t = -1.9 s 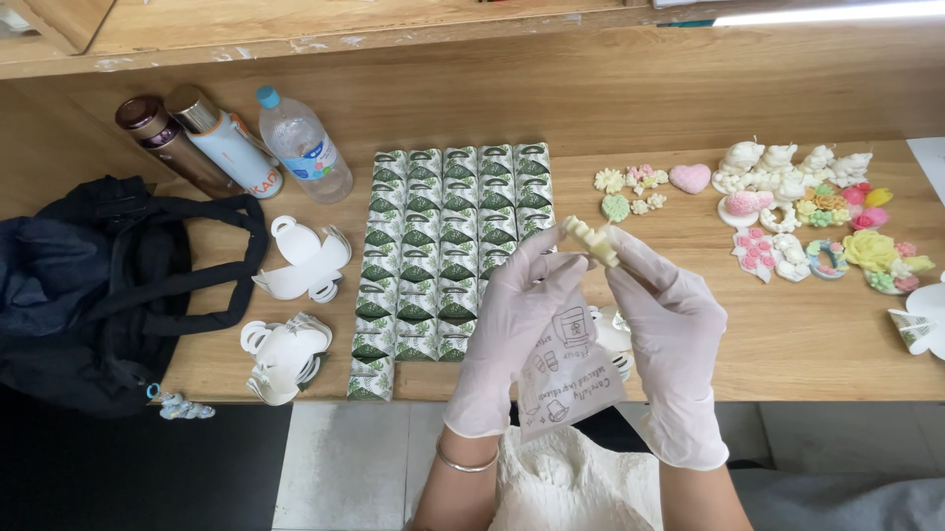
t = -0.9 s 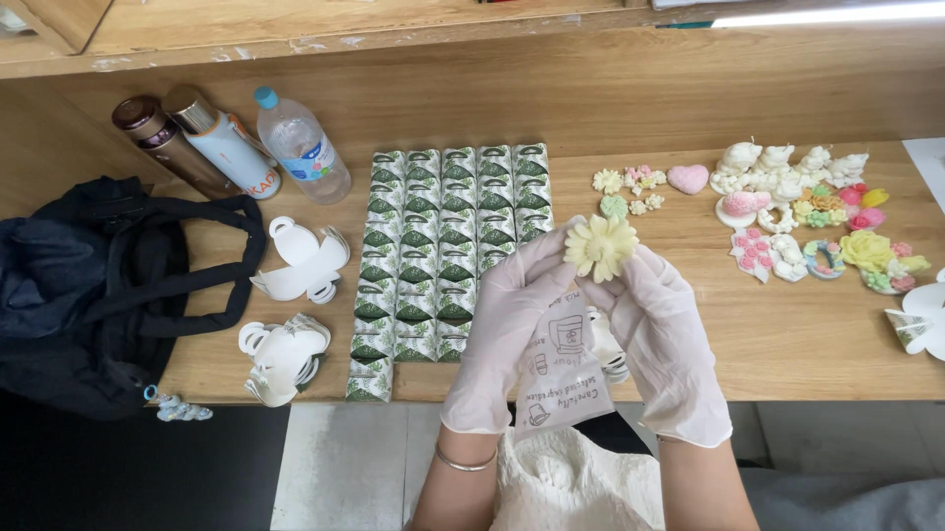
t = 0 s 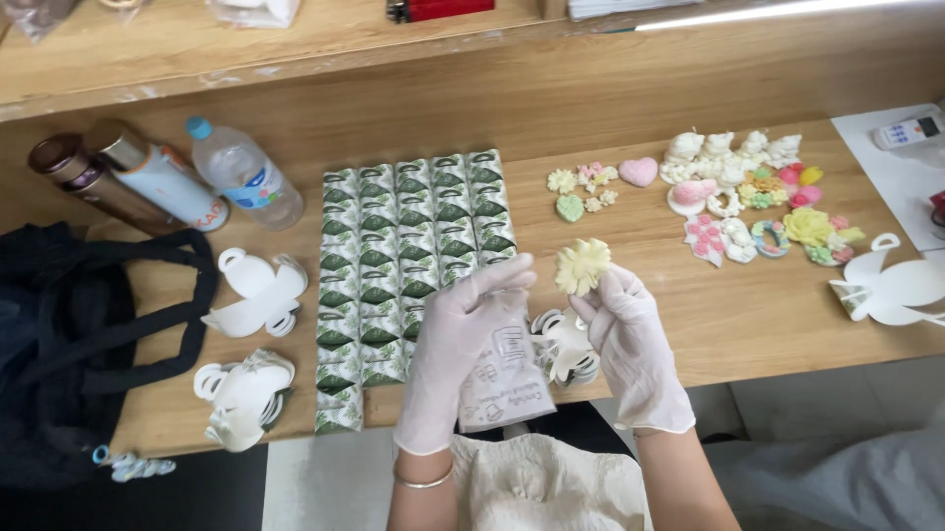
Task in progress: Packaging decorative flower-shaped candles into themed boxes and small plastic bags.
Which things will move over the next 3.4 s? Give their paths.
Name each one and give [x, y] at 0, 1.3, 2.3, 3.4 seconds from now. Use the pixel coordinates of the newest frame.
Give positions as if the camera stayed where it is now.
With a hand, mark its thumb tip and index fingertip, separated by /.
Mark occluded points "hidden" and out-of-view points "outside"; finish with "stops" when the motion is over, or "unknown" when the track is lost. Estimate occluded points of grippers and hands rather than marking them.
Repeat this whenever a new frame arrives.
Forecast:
pale yellow daisy candle: [582, 265] [632, 240] [617, 211] [617, 211]
small printed plastic bag: [505, 376] [489, 377] [489, 333] [554, 354]
left hand: [525, 302]/[527, 262] [483, 346]/[477, 348] [450, 305]/[450, 301] [499, 321]/[503, 317]
right hand: [609, 277]/[590, 260] [647, 237]/[643, 246] [557, 289]/[600, 244] [607, 305]/[602, 305]

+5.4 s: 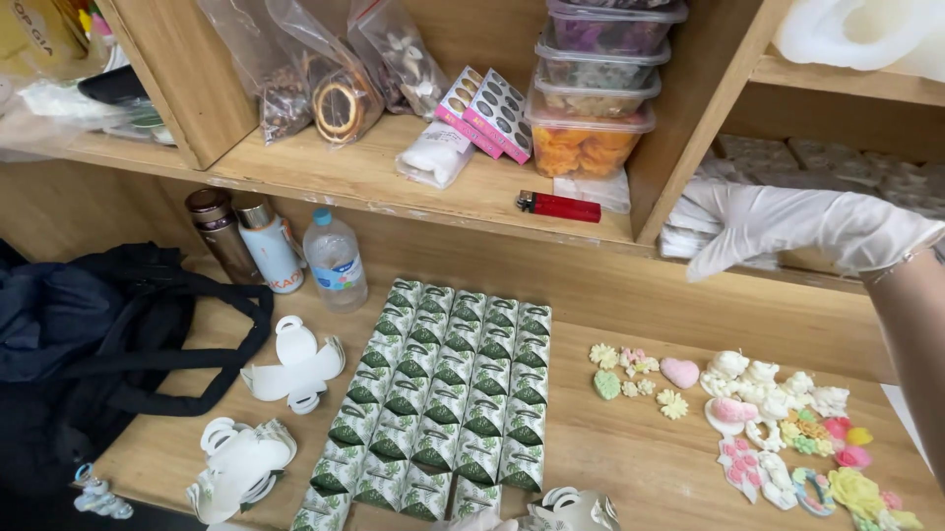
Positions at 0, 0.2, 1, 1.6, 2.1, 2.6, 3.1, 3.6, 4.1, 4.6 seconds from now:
small printed plastic bag: [716, 207] [688, 196] hidden hidden hidden hidden [713, 182] stops
green leaf-print gift box: [521, 466] [521, 466] [521, 466] [526, 461] [522, 448] [502, 462] [503, 461] [523, 471] [548, 459] [545, 461]
right hand: [682, 265]/[659, 187] [653, 243]/[625, 197] [645, 438]/[647, 410] [528, 473]/[534, 439] [530, 464]/[535, 436] [522, 515]/[533, 433] [533, 496]/[536, 443] [574, 484]/[569, 440] [585, 489]/[581, 419] [577, 476]/[578, 420]

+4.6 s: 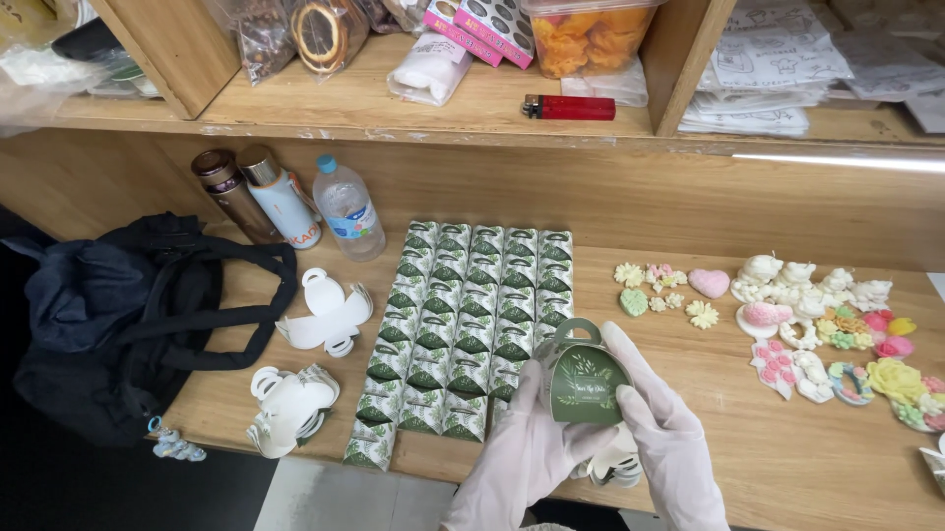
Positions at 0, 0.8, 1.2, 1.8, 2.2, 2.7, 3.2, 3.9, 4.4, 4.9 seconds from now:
green leaf-print gift box: [585, 381] [554, 370] [595, 369] [584, 371] [578, 416] [581, 421] [584, 421] [587, 409] [611, 405] [605, 418]
left hand: [527, 367]/[586, 367] [597, 393]/[499, 334] [600, 411]/[546, 328] [591, 422]/[545, 334] [608, 468]/[564, 367] [600, 452]/[578, 388] [599, 444]/[575, 392] [581, 431]/[529, 350] [574, 417]/[584, 371] [602, 428]/[564, 373]
right hand: [620, 392]/[618, 339] [590, 399]/[606, 345] [638, 371]/[625, 339] [617, 378]/[646, 316] [593, 411]/[592, 387] [588, 420]/[585, 408] [593, 410]/[590, 400] [641, 406]/[623, 380] [650, 408]/[639, 373] [625, 425]/[632, 389]

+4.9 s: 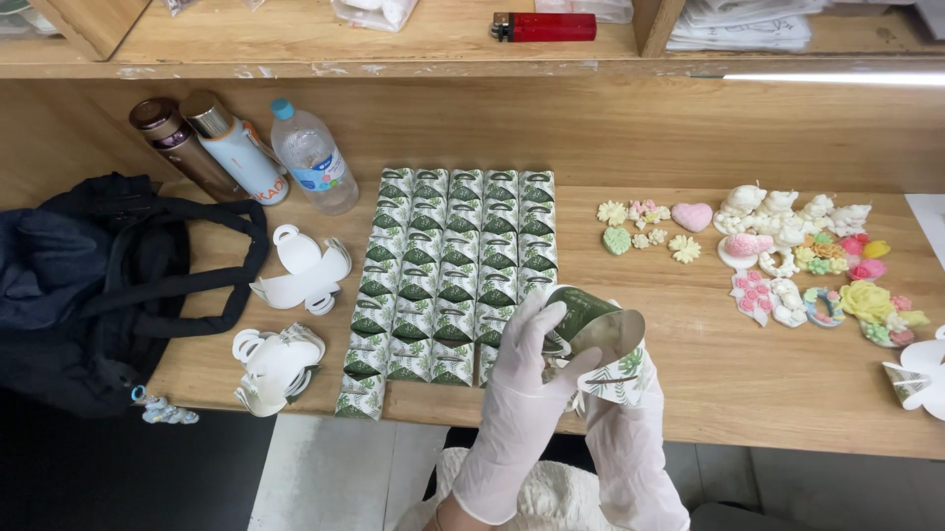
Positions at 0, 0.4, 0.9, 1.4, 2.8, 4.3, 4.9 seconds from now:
green leaf-print gift box: [598, 347] [608, 359] [612, 378] [602, 374] [567, 361] [608, 369] [598, 368]
left hand: [593, 357]/[554, 305] [583, 358]/[561, 344] [577, 361]/[570, 340] [550, 345]/[549, 338] [546, 360]/[513, 338] [579, 427]/[580, 395] [571, 431]/[566, 390]
right hand: [615, 353]/[621, 317] [622, 362]/[613, 339] [661, 382]/[659, 338] [653, 378]/[619, 346] [591, 360]/[585, 345] [616, 364]/[611, 363] [607, 370]/[606, 373]

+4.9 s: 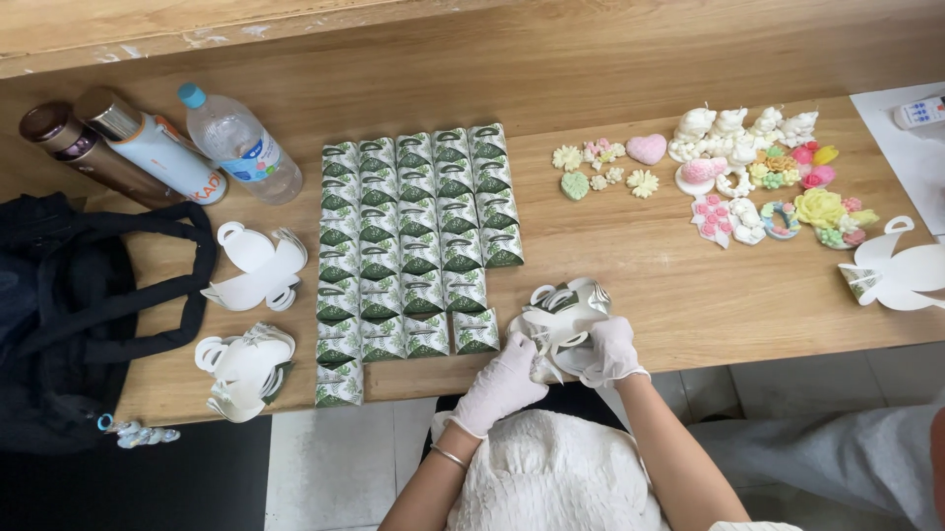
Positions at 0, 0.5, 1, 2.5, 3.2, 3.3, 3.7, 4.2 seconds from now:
green leaf-print gift box: [564, 322] [556, 322] [560, 323] [518, 364] stops
small printed plastic bag: [579, 358] [561, 369] [574, 348] [564, 227] [513, 250] [516, 252] [529, 277] [509, 284]
left hand: [543, 388]/[534, 350] [553, 394]/[554, 357] [551, 392]/[544, 352] [528, 242]/[483, 203] [512, 255]/[516, 227] [506, 256]/[515, 231] [506, 272]/[517, 255] [517, 299]/[516, 259]
right hand: [575, 321]/[575, 324] [575, 324]/[585, 321] [587, 312]/[598, 309] [593, 194]/[585, 212] [533, 229]/[555, 180] [545, 228]/[569, 180] [587, 245]/[580, 246] [532, 260]/[545, 212]

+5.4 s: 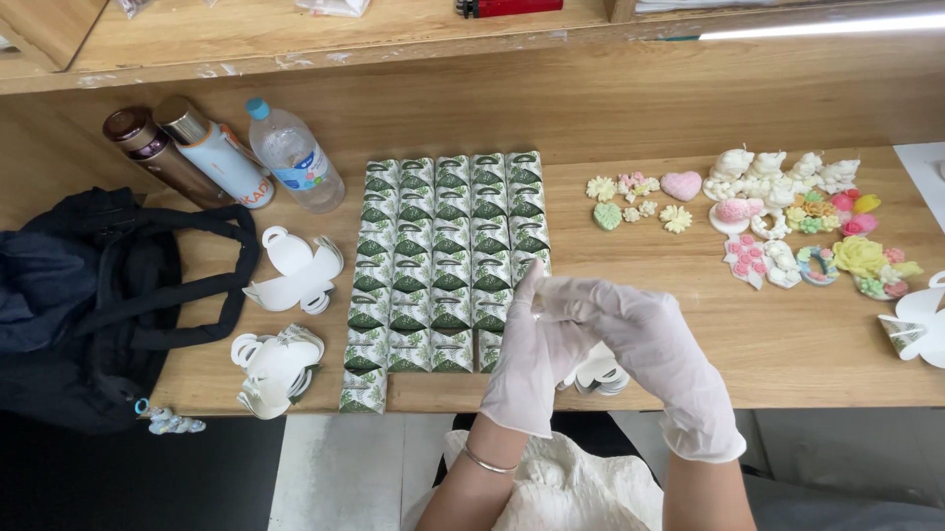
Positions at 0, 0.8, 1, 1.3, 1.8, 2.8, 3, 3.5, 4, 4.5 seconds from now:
small printed plastic bag: [555, 307] [515, 284] [518, 285] [531, 284] [549, 289] [448, 283] [457, 294] [539, 385] [544, 390] [553, 391]
cream molded figure candle: hidden [491, 263] [505, 265] [525, 268] [551, 274] [582, 271] [585, 273] [583, 264] [586, 264] [592, 275]
left hand: [528, 263]/[588, 275] [479, 275]/[465, 216] [496, 277]/[476, 215] [524, 281]/[503, 217] [544, 288]/[532, 226] [387, 264]/[409, 231] [410, 270]/[421, 250] [534, 354]/[544, 340] [547, 355]/[555, 342] [554, 349]/[559, 334]
right hand: [590, 310]/[572, 297] [587, 310]/[570, 302] [573, 321]/[550, 288] [596, 288]/[566, 260] [575, 296]/[551, 269] [627, 284]/[600, 238] [623, 288]/[605, 238] [609, 298]/[597, 233] [620, 283]/[587, 243] [602, 310]/[594, 244]

